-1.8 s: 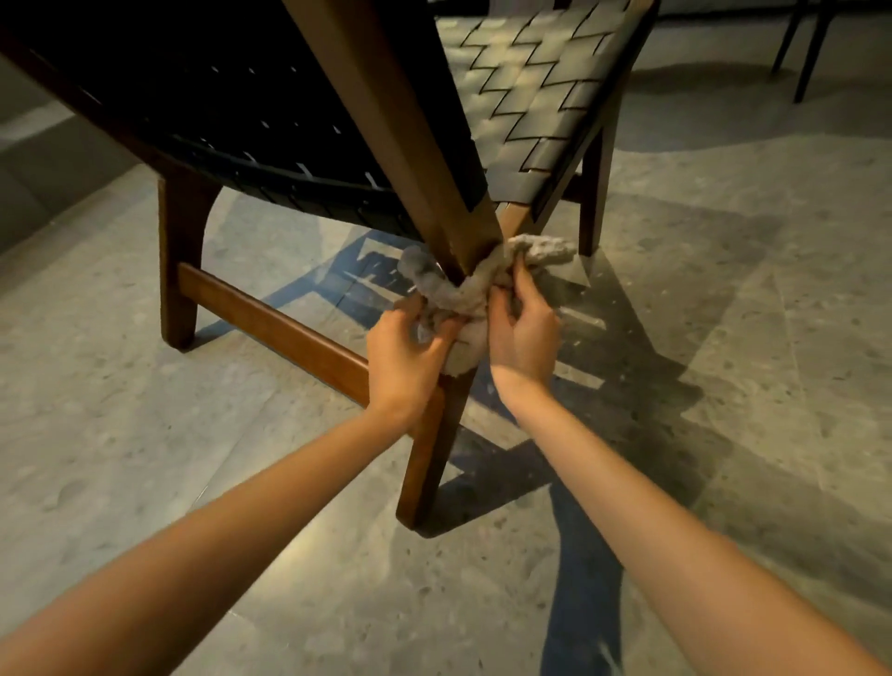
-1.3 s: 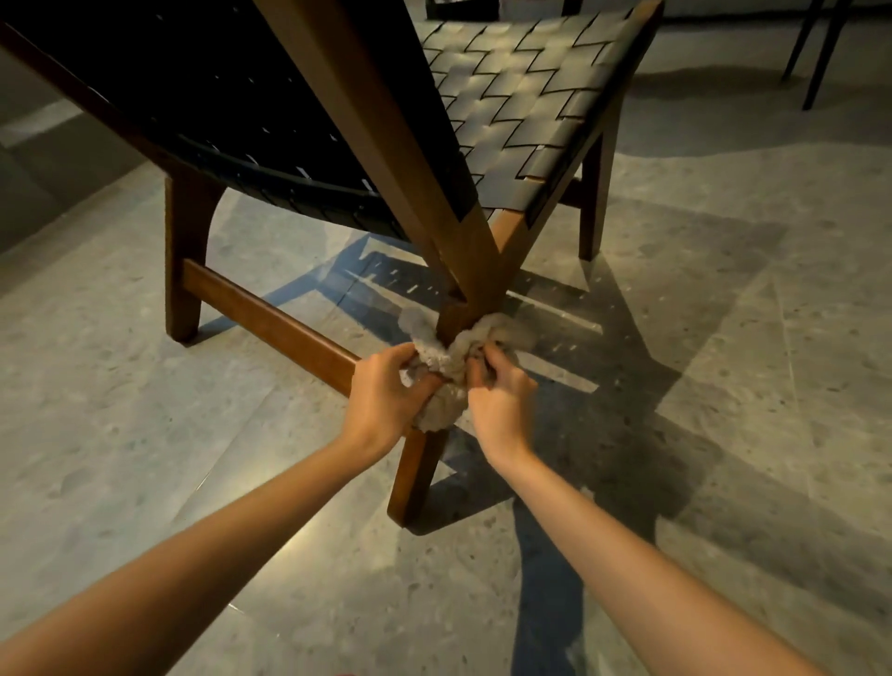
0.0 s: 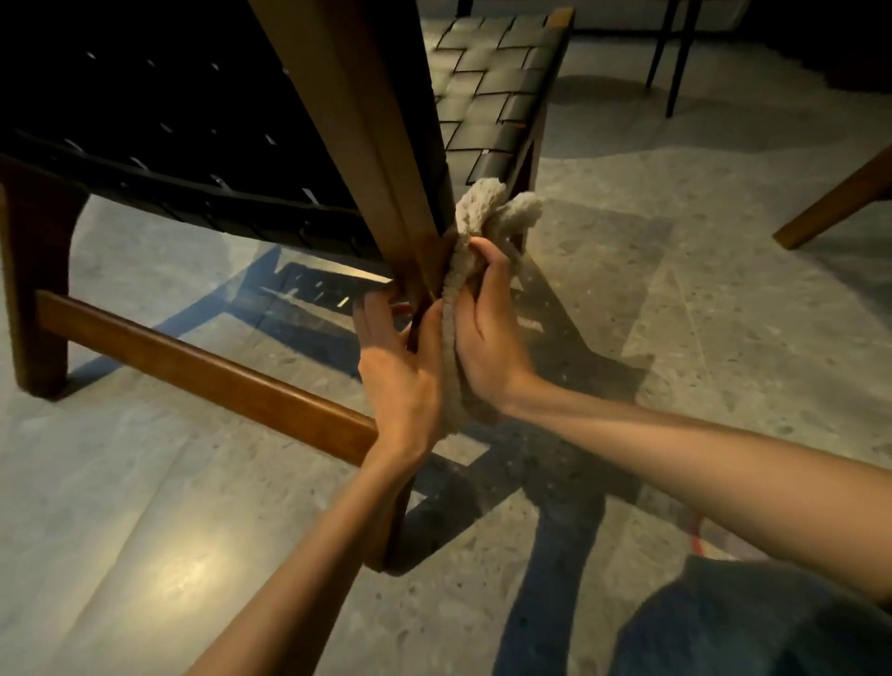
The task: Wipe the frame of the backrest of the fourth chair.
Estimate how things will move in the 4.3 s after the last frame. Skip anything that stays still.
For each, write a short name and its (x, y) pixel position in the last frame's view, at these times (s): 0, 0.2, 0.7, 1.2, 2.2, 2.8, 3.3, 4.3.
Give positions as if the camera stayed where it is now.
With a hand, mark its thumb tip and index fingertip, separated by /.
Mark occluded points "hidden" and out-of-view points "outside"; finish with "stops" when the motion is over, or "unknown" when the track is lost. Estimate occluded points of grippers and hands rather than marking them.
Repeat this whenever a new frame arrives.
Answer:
gray fluffy cleaning cloth: (478, 258) (492, 223) (492, 216) (509, 183) (535, 103) (541, 94) (541, 108) (549, 220)
left hand: (436, 307)/(410, 296) (432, 305)/(411, 289) (443, 286)/(397, 270) (530, 254)/(520, 230) (545, 135)/(523, 90) (527, 132)/(517, 95) (522, 124)/(516, 95) (502, 192)/(490, 157)
right hand: (450, 280)/(459, 239) (451, 280)/(459, 239) (459, 248)/(432, 234) (477, 206)/(460, 180) (565, 35)/(570, 21) (569, 23)/(584, 6) (564, 72)/(563, 60) (541, 239)/(551, 199)

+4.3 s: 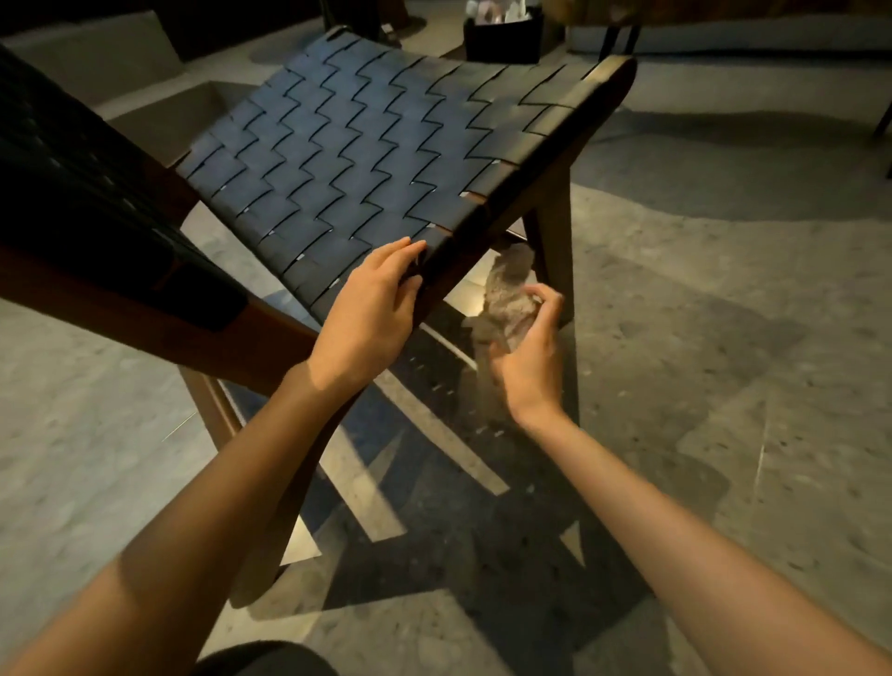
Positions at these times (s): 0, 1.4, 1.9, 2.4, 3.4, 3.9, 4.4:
gray fluffy cleaning cloth: (505, 309) (397, 421) (446, 343) (434, 408) (540, 217) (531, 320) (545, 246)
left hand: (414, 274)/(419, 232) (411, 281)/(435, 226) (409, 283)/(436, 231) (425, 274)/(440, 230) (508, 195)/(515, 138) stops
right hand: (489, 330)/(514, 286) (381, 399)/(390, 365) (453, 312)/(471, 293) (432, 381)/(445, 355) (513, 214)/(571, 166) (535, 304)/(576, 279) (515, 242)/(568, 203)

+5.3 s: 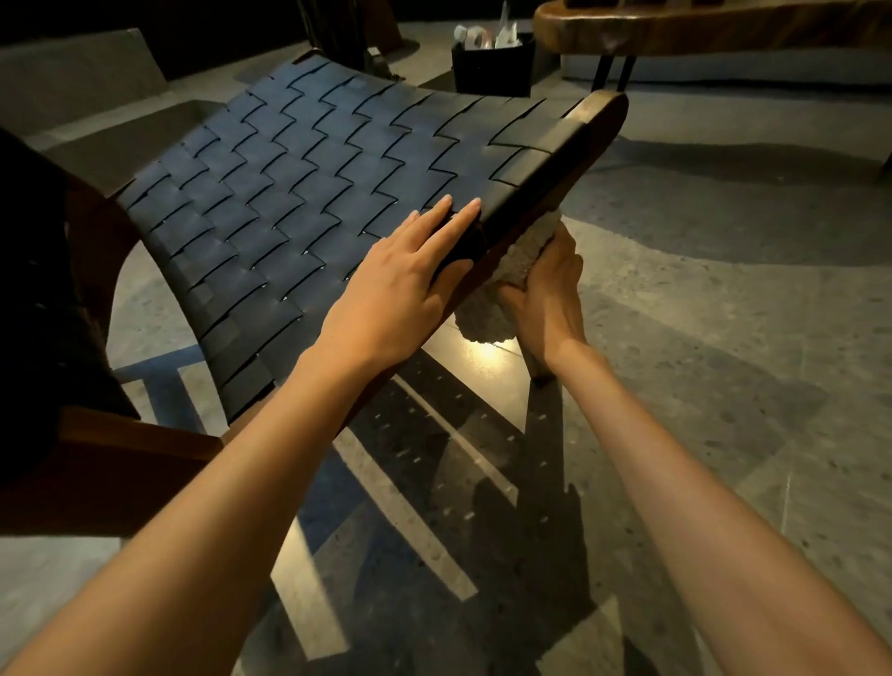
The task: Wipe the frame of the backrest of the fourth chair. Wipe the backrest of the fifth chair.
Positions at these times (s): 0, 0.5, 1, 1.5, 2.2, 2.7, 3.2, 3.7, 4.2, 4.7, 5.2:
gray fluffy cleaning cloth: (505, 279) (485, 306) (487, 278) hidden hidden hidden hidden hidden hidden hidden outside
left hand: (464, 261)/(473, 191) (462, 261)/(468, 195) (408, 247)/(449, 216) unknown
right hand: (490, 273)/(547, 219) (472, 295)/(472, 286) (494, 285)/(527, 236) unknown

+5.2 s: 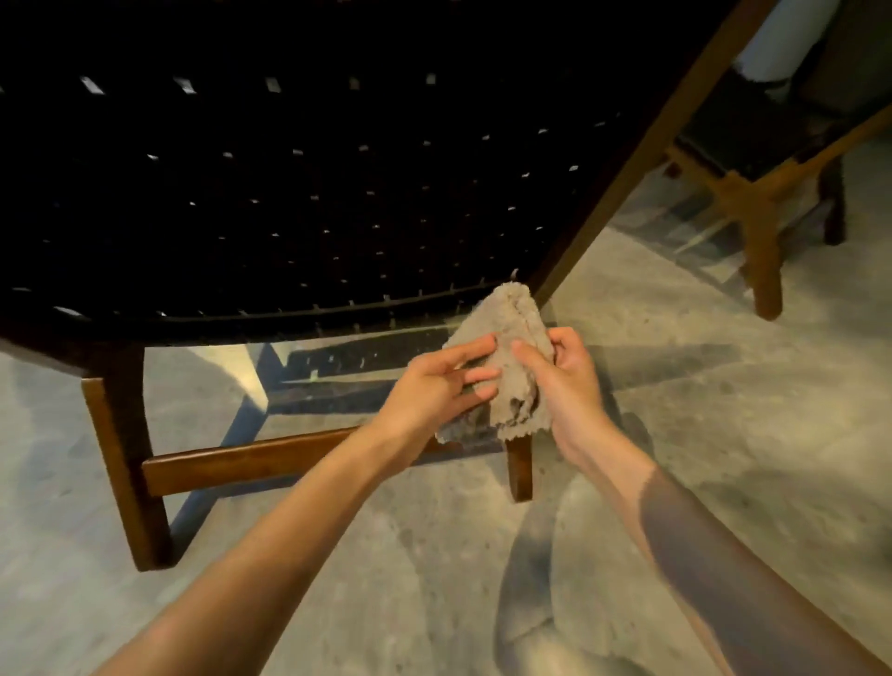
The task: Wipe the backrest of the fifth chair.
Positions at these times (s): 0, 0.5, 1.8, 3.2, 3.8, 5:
gray fluffy cleaning cloth: (502, 360) (552, 172) (565, 89) (509, 112) (469, 186) (420, 97)
left hand: (464, 386)/(494, 346) (401, 239)/(439, 177) (351, 244)/(397, 146) (304, 251)/(330, 133) (310, 244)/(339, 138) (279, 255)/(277, 138)
right hand: (513, 340)/(527, 339) (561, 184)/(590, 176) (553, 91)/(569, 51) (481, 127)/(479, 103) (449, 191)/(428, 175) (417, 79)/(396, 97)

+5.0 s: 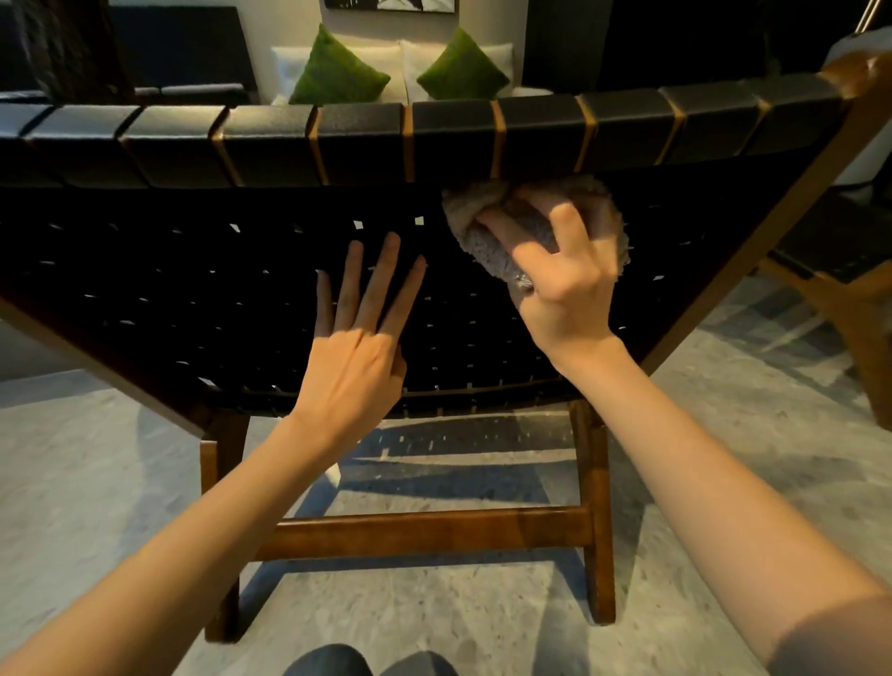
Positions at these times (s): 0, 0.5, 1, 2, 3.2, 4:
gray fluffy cleaning cloth: (532, 230) (488, 387) (474, 373) (458, 388) (373, 254) (397, 398)
left hand: (394, 347)/(411, 258) (392, 349)/(414, 284) (356, 353)/(383, 278) (335, 343)/(352, 274) (268, 351)/(270, 258) (268, 372)/(272, 294)
right hand: (533, 217)/(512, 229) (473, 401)/(466, 390) (482, 392)/(448, 361) (440, 404)/(440, 399) (370, 248)/(342, 229) (389, 413)/(364, 395)

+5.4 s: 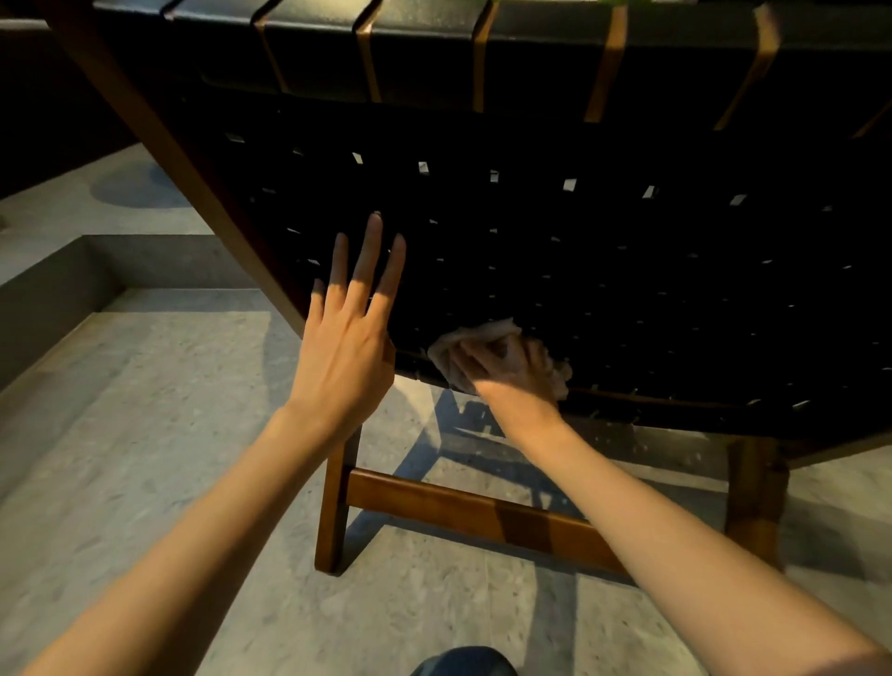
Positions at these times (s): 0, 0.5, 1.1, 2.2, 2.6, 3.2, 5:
gray fluffy cleaning cloth: (495, 358) (486, 380) (463, 186) (387, 258) (408, 316) (425, 362) (396, 356)
left hand: (380, 323)/(388, 234) (369, 334)/(383, 236) (331, 269)/(323, 163) (240, 275)/(164, 164) unknown
right hand: (471, 365)/(461, 339) (493, 395)/(448, 358) (447, 193)/(422, 182) (392, 270)/(336, 231) unknown

